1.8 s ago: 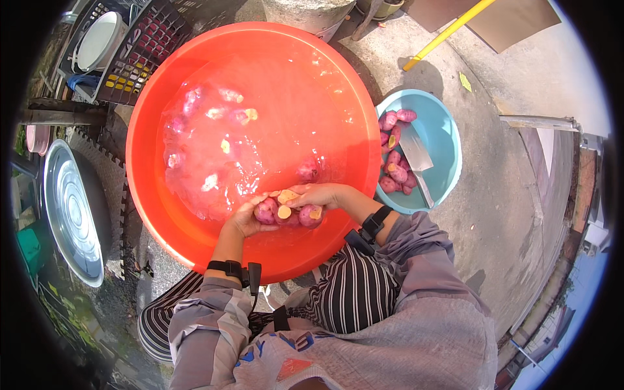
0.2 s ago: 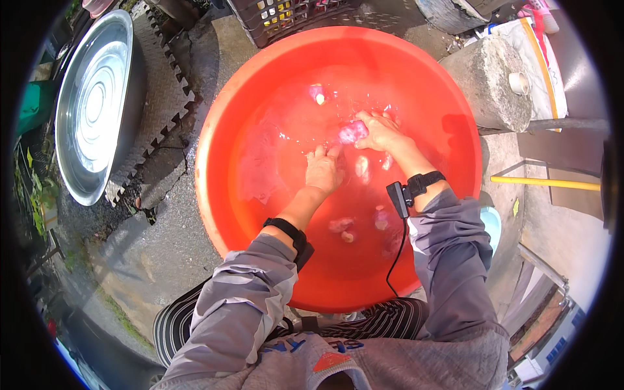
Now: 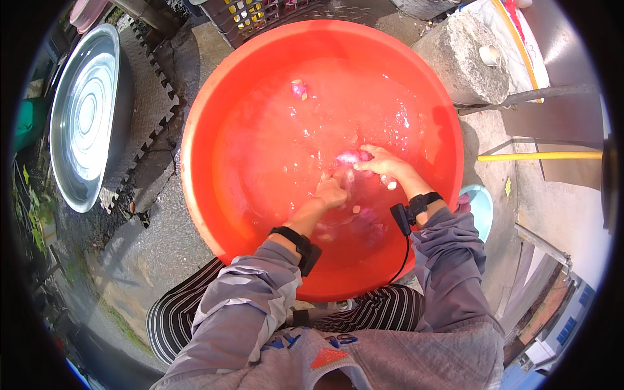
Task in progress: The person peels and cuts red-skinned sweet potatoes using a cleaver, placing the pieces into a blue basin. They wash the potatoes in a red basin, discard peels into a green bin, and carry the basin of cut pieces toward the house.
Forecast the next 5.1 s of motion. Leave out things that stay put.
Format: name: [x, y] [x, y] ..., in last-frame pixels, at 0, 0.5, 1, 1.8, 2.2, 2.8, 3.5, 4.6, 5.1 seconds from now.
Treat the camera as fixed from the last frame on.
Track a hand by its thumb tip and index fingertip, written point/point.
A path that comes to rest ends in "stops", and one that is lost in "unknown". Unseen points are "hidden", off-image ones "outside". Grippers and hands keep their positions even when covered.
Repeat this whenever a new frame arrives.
handful of red sweet potatoes: [351, 164] [353, 226] [363, 221] [429, 203] [459, 242] hidden hidden hidden hidden
handful of red sweet potatoes: hidden hidden hidden hidden hidden hidden hidden [369, 231] [435, 241]
left hand: [344, 196]/[343, 169] [334, 204]/[341, 216] [355, 202]/[351, 207] [423, 194]/[413, 176] [450, 261]/[450, 240] [282, 139]/[275, 118] [280, 230]/[275, 228] [369, 220]/[371, 223] [436, 239]/[436, 226]
right hand: [355, 167]/[363, 150] [360, 209]/[354, 223] [368, 199]/[355, 212] [453, 210]/[434, 199] [461, 240]/[458, 237] [364, 157]/[368, 124] [369, 232]/[362, 228] [378, 230]/[380, 211] [444, 240]/[455, 231]

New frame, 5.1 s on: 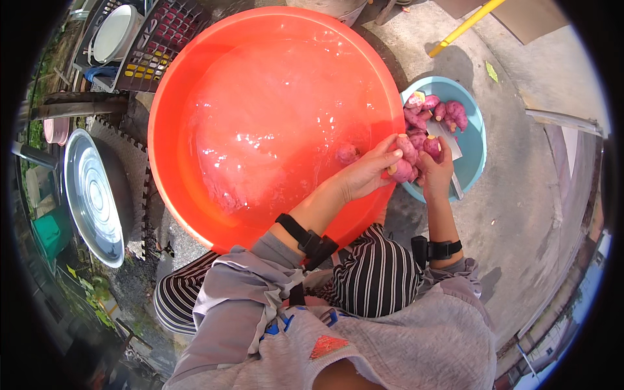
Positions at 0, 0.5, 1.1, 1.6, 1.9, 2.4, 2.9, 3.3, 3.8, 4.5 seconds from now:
steel cleaver: [449, 144] [449, 144] [449, 144] [450, 151] [474, 158] [384, 190] [377, 172] [431, 81] [366, 155] [361, 126]
round red sweet potato: [347, 155] [357, 146] [362, 152] [370, 155] [372, 164] [418, 121] [433, 103] [418, 99] [410, 92] [405, 79]
left hand: [391, 152]/[394, 140] [349, 157]/[351, 137] [345, 143]/[364, 146] [353, 135]/[377, 140] [354, 133]/[378, 146] [380, 97]/[407, 120] [388, 76]/[410, 97] [385, 65]/[411, 83] [374, 75]/[391, 86] [373, 63]/[387, 74]
right hand: [421, 152]/[433, 138] [429, 167]/[437, 156] [413, 159]/[416, 151] [455, 186]/[460, 167] [468, 210]/[467, 205] [438, 175]/[451, 160] [441, 156]/[451, 136] [456, 126]/[461, 105] [437, 140]/[442, 121] [429, 129]/[432, 108]

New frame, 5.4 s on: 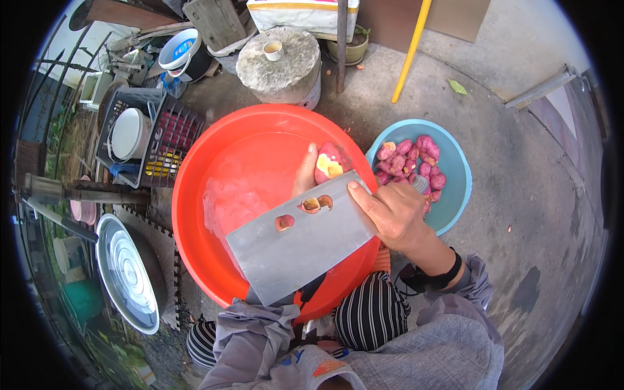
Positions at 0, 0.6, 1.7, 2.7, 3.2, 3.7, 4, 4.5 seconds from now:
steel cleaver: [302, 237] [383, 101] [366, 140] [362, 93] [298, 197] [222, 219] [103, 274] [129, 266]
round red sweet potato: [332, 164] [323, 153] [322, 155] [334, 148] [326, 145] [204, 153] [79, 234] [116, 230]
left hand: [307, 147]/[338, 156] [295, 143]/[326, 138] [296, 148]/[327, 140] [330, 154]/[331, 131] [297, 163]/[313, 148] [173, 184]/[197, 144] [80, 263]/[86, 231] [111, 253]/[118, 223]
right hand: [367, 206]/[356, 185] [400, 152]/[398, 132] [371, 182]/[371, 156] [398, 141]/[392, 119] [364, 178]/[353, 158] [286, 163]/[256, 145] [122, 224]/[90, 227] [134, 221]/[114, 221]

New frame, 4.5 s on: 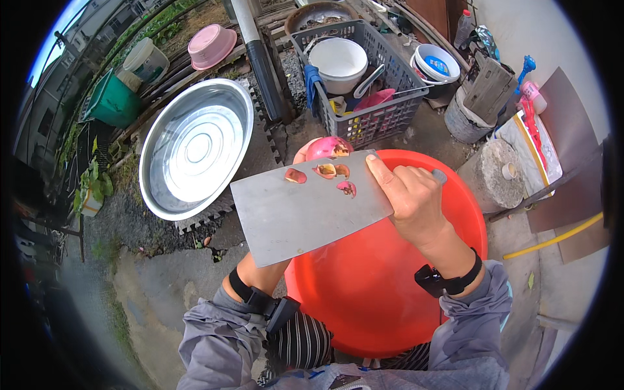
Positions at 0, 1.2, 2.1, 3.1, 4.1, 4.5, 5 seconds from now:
steel cleaver: [312, 205] hidden hidden [53, 84] [34, 102] [52, 84] [54, 71]
round red sweet potato: [329, 150] hidden hidden [31, 109] [40, 93] [43, 89] [42, 96]

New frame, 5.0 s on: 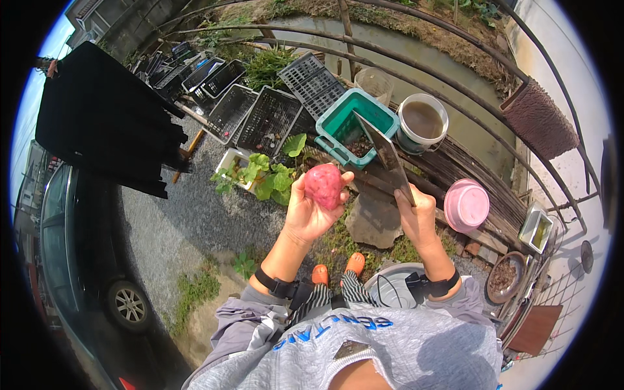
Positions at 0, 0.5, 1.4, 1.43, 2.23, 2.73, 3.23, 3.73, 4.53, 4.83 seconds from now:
steel cleaver: [386, 156] [333, 258] [367, 150] [372, 150] [319, 250] [333, 224] [363, 172] [376, 177] [373, 330] [342, 380]
round red sweet potato: [324, 185] [332, 189] [336, 197] [333, 197] [344, 191] [338, 186] [335, 196] [388, 193] [350, 217] [358, 346]
left hand: [302, 174]/[332, 164] [309, 174]/[342, 173] [314, 188]/[338, 178] [311, 190]/[333, 177] [322, 174]/[346, 177] [317, 176]/[340, 178] [308, 174]/[331, 173] [379, 160]/[399, 174] [357, 207]/[364, 217] [373, 351]/[364, 359]
right hand: [398, 193]/[396, 178] [384, 237]/[375, 217] [400, 185]/[394, 171] [408, 176]/[402, 164] [376, 228]/[362, 206] [385, 212]/[378, 195] [405, 190]/[403, 175] [415, 194]/[420, 176] [357, 352]/[359, 351] [318, 389]/[319, 388]

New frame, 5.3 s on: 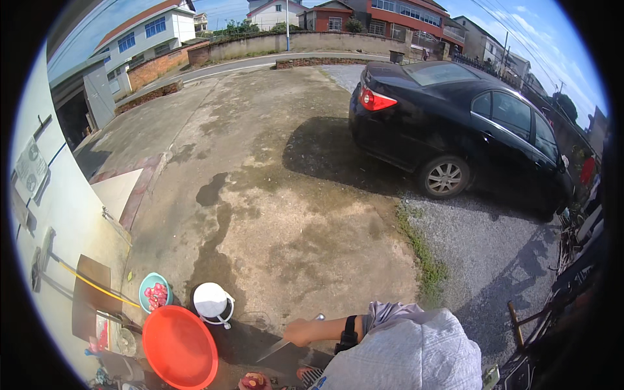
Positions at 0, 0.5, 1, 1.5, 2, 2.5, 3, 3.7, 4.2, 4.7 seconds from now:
light blue plastic basin: [155, 293] [155, 293] [155, 293] [155, 293] [155, 293] [155, 293] [155, 293] [157, 294] [143, 268] [110, 226]
steel cleaver: [272, 350] [244, 265] [200, 228] [193, 212] [157, 238] [132, 258] [152, 290] [156, 289] [146, 259] [118, 219]
round red sweet potato: [253, 381] [196, 301] [184, 272] [163, 267] [142, 263] [145, 277] [133, 285] [133, 285] [134, 255] [111, 211]
left hand: [245, 388]/outside [185, 292]/[192, 291] [171, 269]/[177, 266] [154, 270]/[158, 266] [135, 267]/[139, 266] [143, 283]/[148, 283] [168, 291]/[175, 294] [178, 299]/[181, 302] [158, 282]/[161, 286] [115, 248]/[117, 249]
right hand: [301, 340]/[299, 339] [264, 268]/[264, 268] [215, 217]/[215, 219] [198, 198]/[199, 200] [149, 210]/[150, 214] [134, 245]/[132, 245] [149, 274]/[148, 276] [145, 288]/[148, 287] [137, 252]/[139, 252] [118, 206]/[116, 206]

